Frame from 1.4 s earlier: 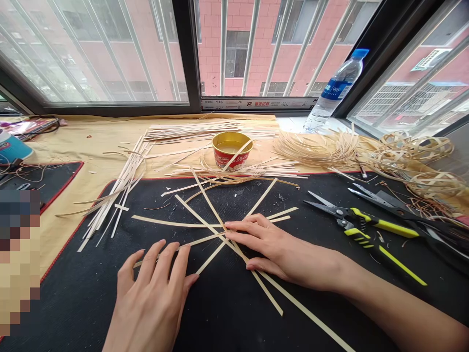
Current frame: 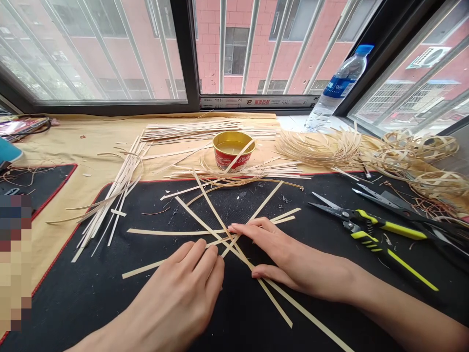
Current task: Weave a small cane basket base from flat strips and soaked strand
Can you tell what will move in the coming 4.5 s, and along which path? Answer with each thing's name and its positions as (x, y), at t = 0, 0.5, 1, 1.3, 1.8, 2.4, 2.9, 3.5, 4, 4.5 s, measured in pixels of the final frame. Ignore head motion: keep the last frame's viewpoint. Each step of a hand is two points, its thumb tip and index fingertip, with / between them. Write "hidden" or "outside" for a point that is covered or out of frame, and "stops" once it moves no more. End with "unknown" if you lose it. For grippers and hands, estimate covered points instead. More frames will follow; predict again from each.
left hand: (212, 270)/(222, 266) (204, 278)/(221, 268) (204, 272)/(221, 260) (203, 273)/(223, 264) (220, 271)/(222, 263) (219, 273)/(223, 262) (213, 261)/(211, 240) (179, 258)/(195, 250) (183, 257)/(196, 254) (184, 245)/(196, 242)
right hand: (254, 270)/(229, 229) (253, 269)/(228, 234) (253, 272)/(232, 252) (253, 273)/(232, 252) (254, 274)/(235, 246) (255, 275)/(236, 253) (254, 275)/(235, 253) (253, 275)/(234, 252) (253, 274)/(236, 252) (254, 270)/(238, 249)

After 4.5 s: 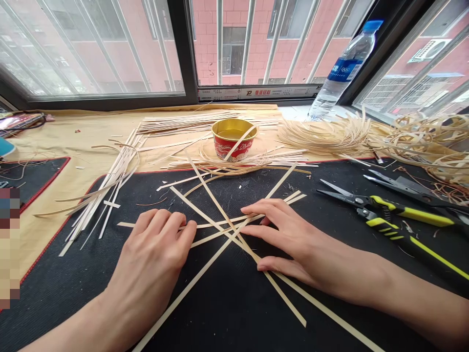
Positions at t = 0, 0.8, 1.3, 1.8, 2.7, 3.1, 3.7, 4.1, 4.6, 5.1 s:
short flat cane strip: (215, 224) (217, 220) (220, 216) (221, 215) (217, 218) stops
left hand: (179, 235)/(194, 232) (182, 228)/(195, 227) (201, 256)/(212, 254) (219, 263)/(217, 268) (219, 254)/(218, 237) (222, 261)/(232, 235) (222, 261)/(231, 234) (223, 260)/(231, 236) (223, 260)/(230, 236) (222, 259)/(224, 235)
right hand: (258, 261)/(240, 239) (260, 259)/(250, 229) (258, 260)/(254, 226) (261, 263)/(253, 227) (252, 261)/(254, 224) (257, 258)/(255, 235) (255, 258)/(258, 240) (253, 256)/(250, 217) (253, 260)/(253, 230) (253, 260)/(252, 234)

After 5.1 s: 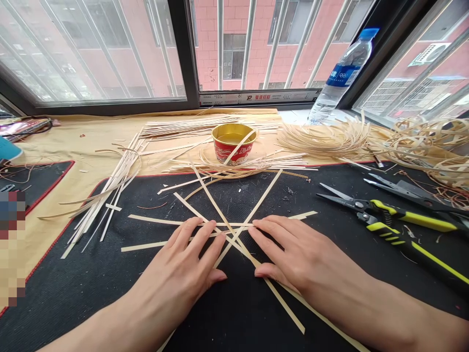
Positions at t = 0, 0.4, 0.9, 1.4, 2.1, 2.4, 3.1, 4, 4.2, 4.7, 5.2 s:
left hand: (221, 263)/(223, 239) (216, 263)/(224, 239) (217, 265)/(224, 238) (215, 266)/(224, 235) (223, 260)/(213, 236) (222, 259)/(215, 237) (221, 257)/(218, 237) (219, 257)/(220, 244) (216, 256)/(215, 245) (193, 256)/(210, 249) (201, 263)/(215, 271)
right hand: (253, 265)/(252, 238) (253, 264)/(253, 240) (257, 264)/(241, 222) (257, 265)/(242, 218) (259, 263)/(243, 225) (260, 263)/(242, 217) (258, 264)/(242, 226) (259, 263)/(246, 222) (259, 262)/(246, 235) stops

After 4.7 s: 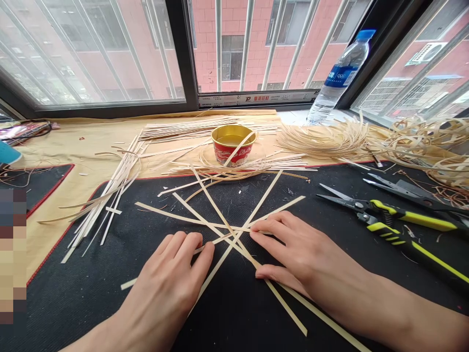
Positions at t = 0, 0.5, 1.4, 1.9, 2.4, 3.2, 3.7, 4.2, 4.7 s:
short flat cane strip: (220, 226) (221, 224) (222, 225) (224, 229) (232, 231) stops
short flat cane strip: (222, 239) (223, 243) (223, 245) (223, 245) (223, 245) (228, 248) stops
left hand: (193, 260)/(211, 252) (201, 266)/(216, 274) (200, 247)/(212, 233) (198, 243)/(209, 240) (213, 263)/(213, 270) (218, 278)/(230, 271) (210, 272)/(219, 274) (210, 275)/(225, 265) (215, 284)/(228, 268)
right hand: (256, 268)/(248, 240) (256, 269)/(248, 239) (257, 267)/(258, 241) (258, 264)/(265, 244) (267, 281)/(258, 272) (277, 282)/(258, 275) (275, 267)/(263, 273) (271, 283)/(277, 278) (283, 290)/(276, 279)

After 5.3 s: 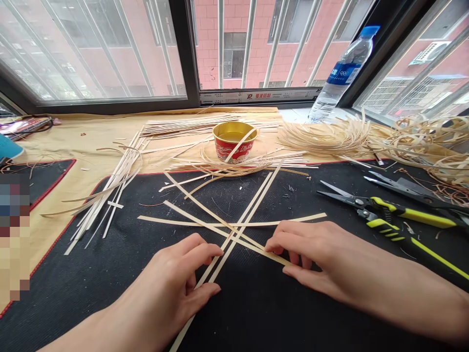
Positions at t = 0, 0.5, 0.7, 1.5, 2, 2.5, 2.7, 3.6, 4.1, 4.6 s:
flat cane strip with brown tint: (239, 234) (238, 233) (238, 233) (245, 239) (246, 243) stops
left hand: (214, 278)/(227, 262) (230, 272)/(245, 252) (237, 286)/(243, 249) (249, 295)/(244, 248) (236, 271)/(245, 249) (227, 277)/(239, 257) (228, 278)/(238, 263) (215, 273)/(231, 266) (213, 269)/(234, 266) (214, 266)/(233, 266)
right hand: (285, 270)/(273, 266) (287, 269)/(277, 264) (287, 265)/(279, 264) (286, 292)/(260, 275) (274, 273)/(253, 277) (281, 278)/(248, 278) (276, 266)/(259, 277) (273, 262)/(243, 257) (274, 263)/(244, 258) (274, 262)/(240, 252)

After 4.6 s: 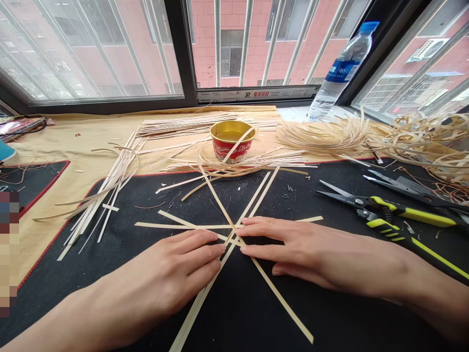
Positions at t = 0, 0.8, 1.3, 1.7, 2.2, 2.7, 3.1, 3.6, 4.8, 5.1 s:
short flat cane strip: (229, 226) (229, 227) (229, 227) (229, 227) (229, 227) (229, 226) (228, 226) (223, 231) (224, 235) (224, 235)
left hand: (211, 273)/(232, 271) (204, 280)/(230, 273) (205, 284)/(238, 275) (200, 279)/(231, 274) (195, 277)/(225, 284) (187, 247)/(183, 241) (181, 240)/(189, 247) (167, 258)/(187, 268) (206, 270)/(233, 264) (222, 275)/(235, 267)
right hand: (274, 266)/(239, 256) (274, 267)/(241, 260) (272, 265)/(240, 257) (274, 265)/(239, 263) (279, 267)/(245, 271) stops

